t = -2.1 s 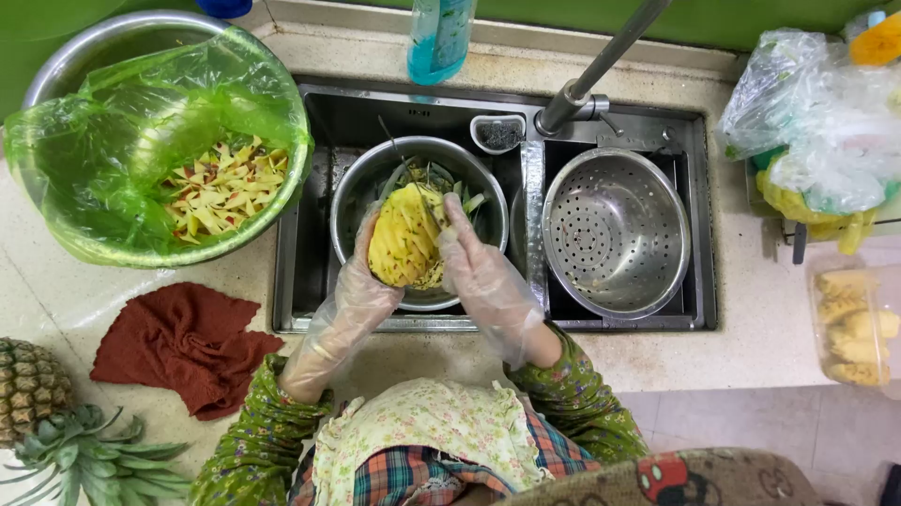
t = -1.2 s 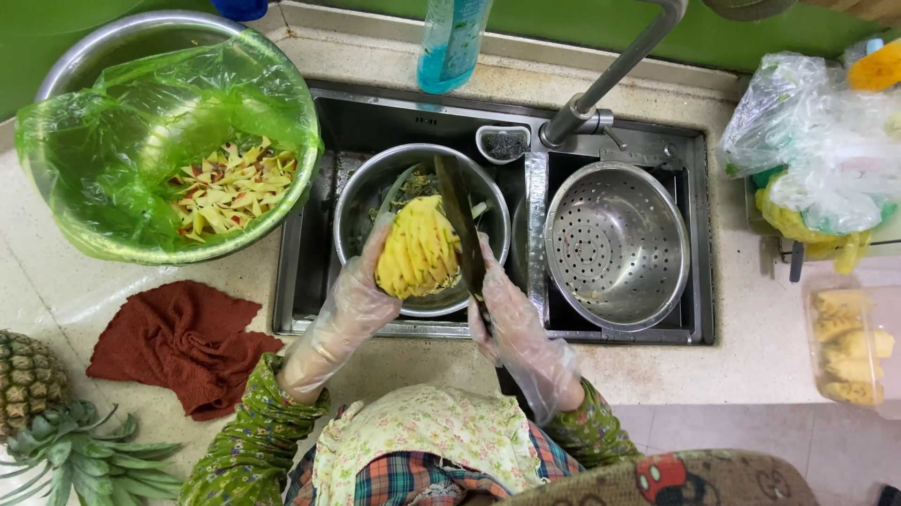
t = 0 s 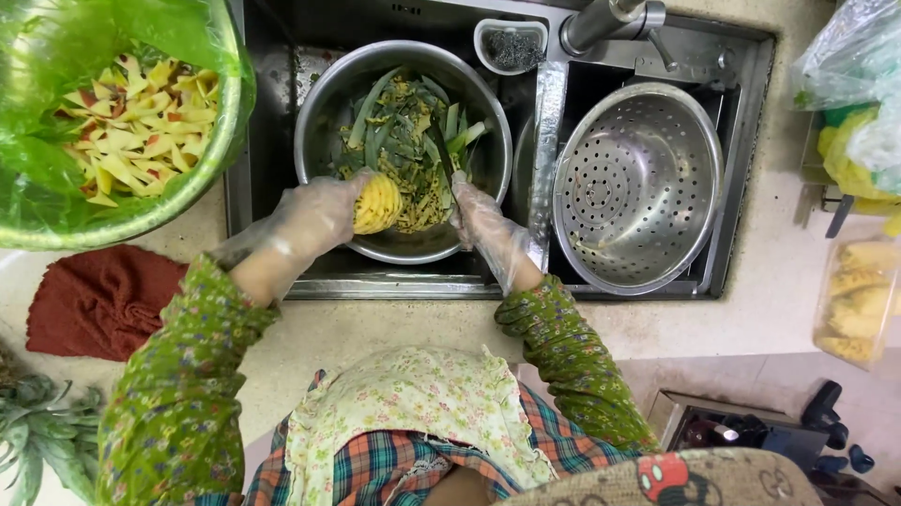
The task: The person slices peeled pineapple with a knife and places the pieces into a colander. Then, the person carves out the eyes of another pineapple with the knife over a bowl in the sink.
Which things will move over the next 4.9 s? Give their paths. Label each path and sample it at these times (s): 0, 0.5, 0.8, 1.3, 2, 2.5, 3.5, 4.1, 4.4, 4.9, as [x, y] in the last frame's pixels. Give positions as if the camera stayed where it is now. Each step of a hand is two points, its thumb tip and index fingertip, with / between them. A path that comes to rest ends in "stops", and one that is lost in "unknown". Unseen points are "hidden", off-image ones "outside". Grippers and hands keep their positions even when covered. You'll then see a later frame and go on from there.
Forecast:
dark-bladed kitchen knife: [445, 157] [452, 154] [452, 189] [446, 192] [441, 187] [442, 201] [461, 184] [447, 187] [444, 188] [437, 182]
peeled pineapple: [372, 204] [418, 180] [422, 183] [423, 189] [425, 193] [424, 192] [418, 190] stops
left hand: [337, 221]/[364, 175] [428, 216]/[406, 151] [429, 213]/[408, 155] [428, 219]/[408, 163] [429, 222]/[412, 165] [430, 220]/[410, 165] [427, 218]/[408, 162] [431, 223]/[405, 168] stops
right hand: [452, 181]/[445, 199] [458, 206]/[465, 185] [495, 242]/[463, 216] [466, 218]/[465, 237] [468, 234]/[449, 206] [470, 254]/[453, 229] [464, 231]/[464, 219] [476, 235]/[450, 219] [477, 238]/[451, 216] [460, 233]/[443, 211]

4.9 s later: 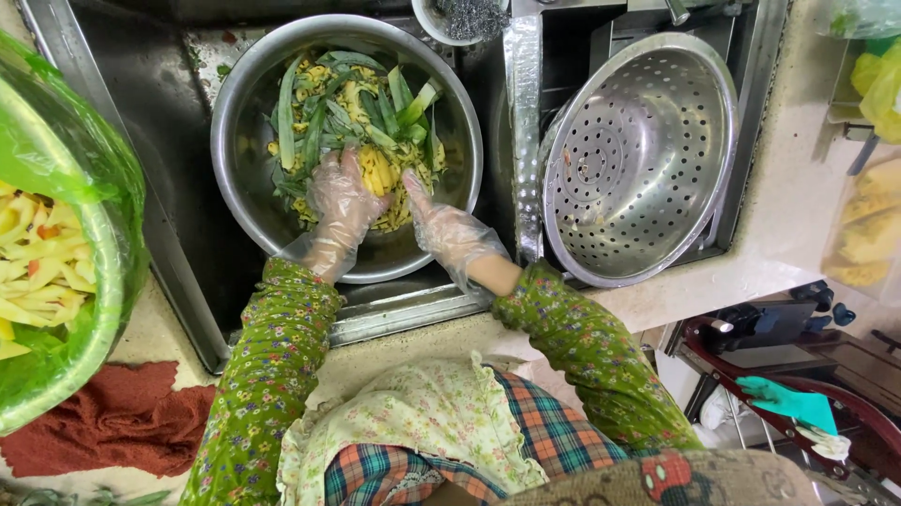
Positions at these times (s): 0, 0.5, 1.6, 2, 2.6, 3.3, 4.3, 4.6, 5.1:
dark-bladed kitchen knife: [397, 159] [398, 147] [402, 160] [406, 175] [417, 167] [425, 178] [426, 195] [425, 196] [420, 177]
peeled pineapple: [373, 170] [375, 158] [390, 151] [403, 140] [402, 144] [390, 145] [386, 150] [385, 155] [324, 144]
left hand: [392, 201]/[349, 141] [391, 190]/[353, 132] [407, 180]/[357, 121] [414, 173]/[362, 117] [419, 176]/[366, 120] [401, 152]/[360, 113] [407, 153]/[346, 118] [408, 155]/[353, 114] [302, 128]/[316, 115]
right hand: [432, 217]/[409, 191] [438, 200]/[409, 176] [439, 228]/[450, 205] [456, 243]/[462, 216] [432, 191]/[437, 183] [439, 199]/[455, 200] [471, 231]/[446, 215] [460, 227]/[453, 223] [434, 230]/[440, 181]

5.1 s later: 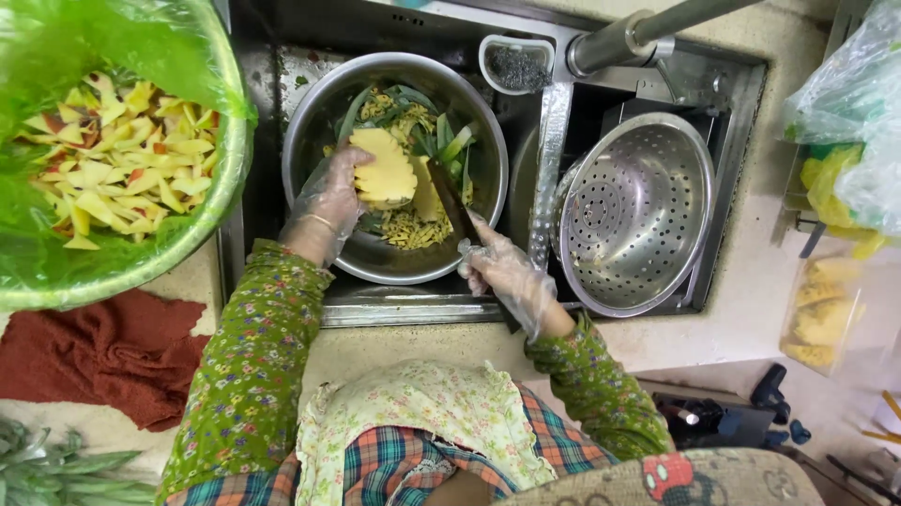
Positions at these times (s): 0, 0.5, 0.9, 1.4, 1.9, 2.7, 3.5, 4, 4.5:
dark-bladed kitchen knife: [453, 205] [378, 214] [370, 204] [351, 175] [358, 159] [359, 208] [380, 211] [396, 221] [509, 197]
peeled pineapple: [381, 167] [344, 145] [333, 146] [369, 196] [365, 180] [351, 169] [352, 167] [390, 187] [525, 238]
left hand: [372, 147]/[377, 147] [317, 126]/[305, 83] [309, 126]/[291, 87] [332, 159]/[363, 145] [334, 167]/[348, 171] [317, 148]/[334, 149] [306, 127]/[318, 98] [347, 147]/[370, 117] [521, 210]/[540, 198]
right hand: [460, 249]/[467, 214] [415, 285]/[422, 223] [404, 255]/[421, 204] [394, 232]/[420, 179] [397, 206]/[412, 177] [394, 261]/[412, 200] [413, 275]/[423, 218] [426, 289]/[443, 224] [530, 276]/[606, 209]

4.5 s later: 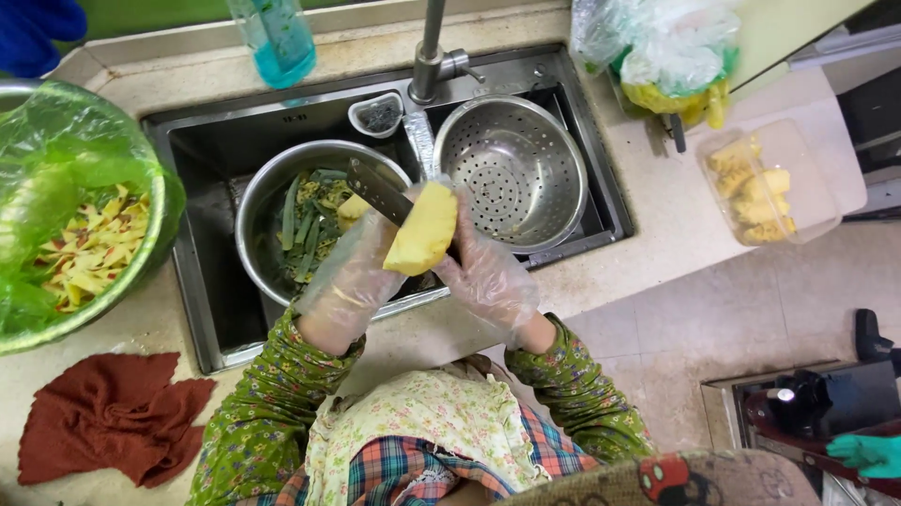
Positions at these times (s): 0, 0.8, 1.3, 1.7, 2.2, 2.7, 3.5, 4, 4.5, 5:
dark-bladed kitchen knife: [387, 198] [458, 178] [470, 165] [489, 207] [539, 203] [453, 233] [351, 276] [326, 249] [389, 227] [339, 270]
peeled pineapple: [422, 229] [478, 211] [467, 208] [462, 248] [461, 182] stops
ridged pineapple wedge: [353, 208] [353, 208] [353, 208] [353, 208] [385, 212] [347, 197] [317, 239] [341, 254] [332, 259] [320, 222]
left hand: [400, 204]/[429, 199] [460, 220]/[471, 219] [447, 226]/[459, 215] [451, 253]/[444, 216] [391, 238]/[363, 194] [355, 209]/[354, 191] [312, 251]/[320, 215] [354, 287]/[356, 235] [297, 239]/[321, 217] [271, 208]/[277, 191]
right hand: [433, 254]/[472, 183] [487, 229]/[511, 170] [500, 214]/[502, 175] [485, 240]/[502, 211] [524, 266]/[522, 233] [444, 268]/[442, 256] [380, 304]/[383, 250] [356, 278]/[363, 222] [399, 224]/[405, 260] [371, 308]/[369, 258]

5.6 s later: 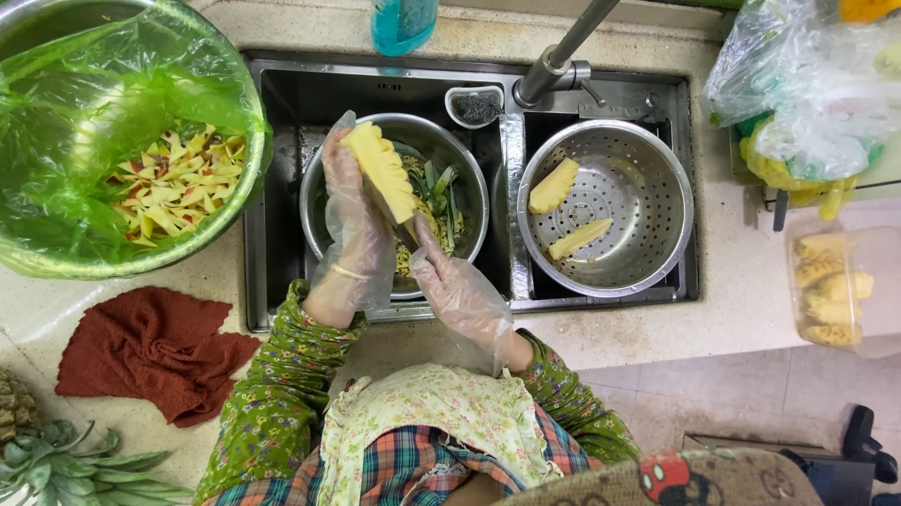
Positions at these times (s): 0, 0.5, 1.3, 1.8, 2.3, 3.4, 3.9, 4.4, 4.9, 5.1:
dark-bladed kitchen knife: [394, 225] [405, 207] [527, 212] [588, 206] [604, 240] [451, 286] [417, 264] [421, 219] [466, 240] [462, 232]
ridged pineapple wedge: [381, 171] [422, 178] [568, 242] [589, 237] [583, 245] stops
peeled pineapple half: [431, 223] [431, 223] [431, 223] [431, 223] [434, 216] [423, 225] [402, 231] [428, 249] [427, 259] [422, 222]
left hand: [346, 154]/[351, 131] [387, 136]/[413, 121] [569, 238]/[591, 210] [573, 250]/[573, 231] [458, 209]/[462, 184] [404, 199]/[409, 186] [379, 209]/[390, 200] [410, 229]/[418, 231] [425, 225]/[441, 219] [394, 196]/[404, 190]
right hand: [417, 264]/[427, 215] [425, 253]/[443, 218] [549, 267]/[594, 193] [596, 257]/[614, 214] [605, 268]/[597, 260] [475, 330]/[480, 283] [440, 299]/[442, 264] [442, 256]/[446, 244] [486, 242]/[472, 275] [497, 278]/[475, 268]

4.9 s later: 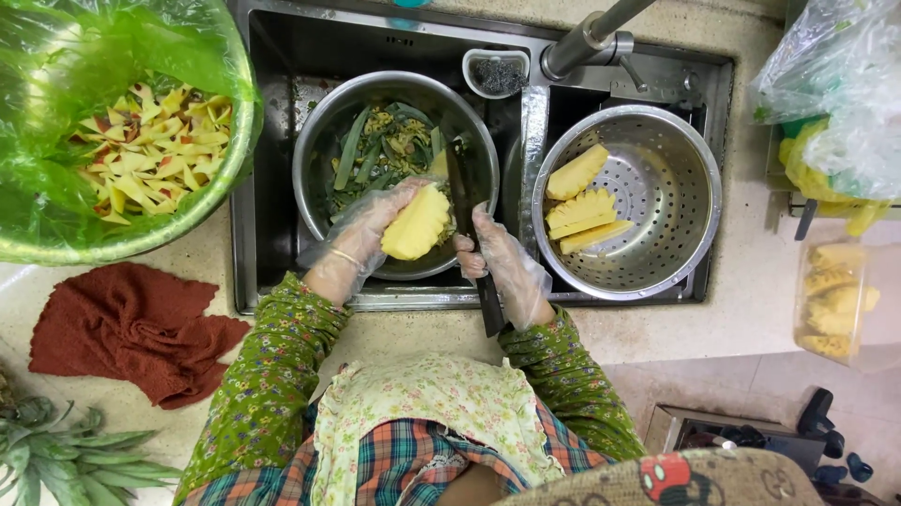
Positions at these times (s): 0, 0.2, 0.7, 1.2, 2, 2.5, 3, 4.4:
dark-bladed kitchen knife: [460, 204] [456, 194] [422, 212] [406, 177] [409, 202] [443, 211] [450, 188] [623, 215]
peeled pineapple half: [417, 222] [413, 181] [427, 192] [424, 220] [412, 244] [408, 222] [446, 218] [637, 235]
left hand: [417, 184]/[434, 179] [385, 150]/[396, 145] [393, 156]/[404, 148] [421, 179]/[433, 186] [400, 223]/[429, 229] [428, 240]/[422, 183] [456, 238]/[449, 189] [584, 232]/[594, 217]
right hand: [481, 207]/[464, 242] [490, 246]/[467, 234] [443, 262]/[459, 214] [434, 229]/[465, 171] [449, 237]/[444, 190] [467, 254]/[478, 196] [464, 239]/[477, 190] [611, 269]/[628, 238]

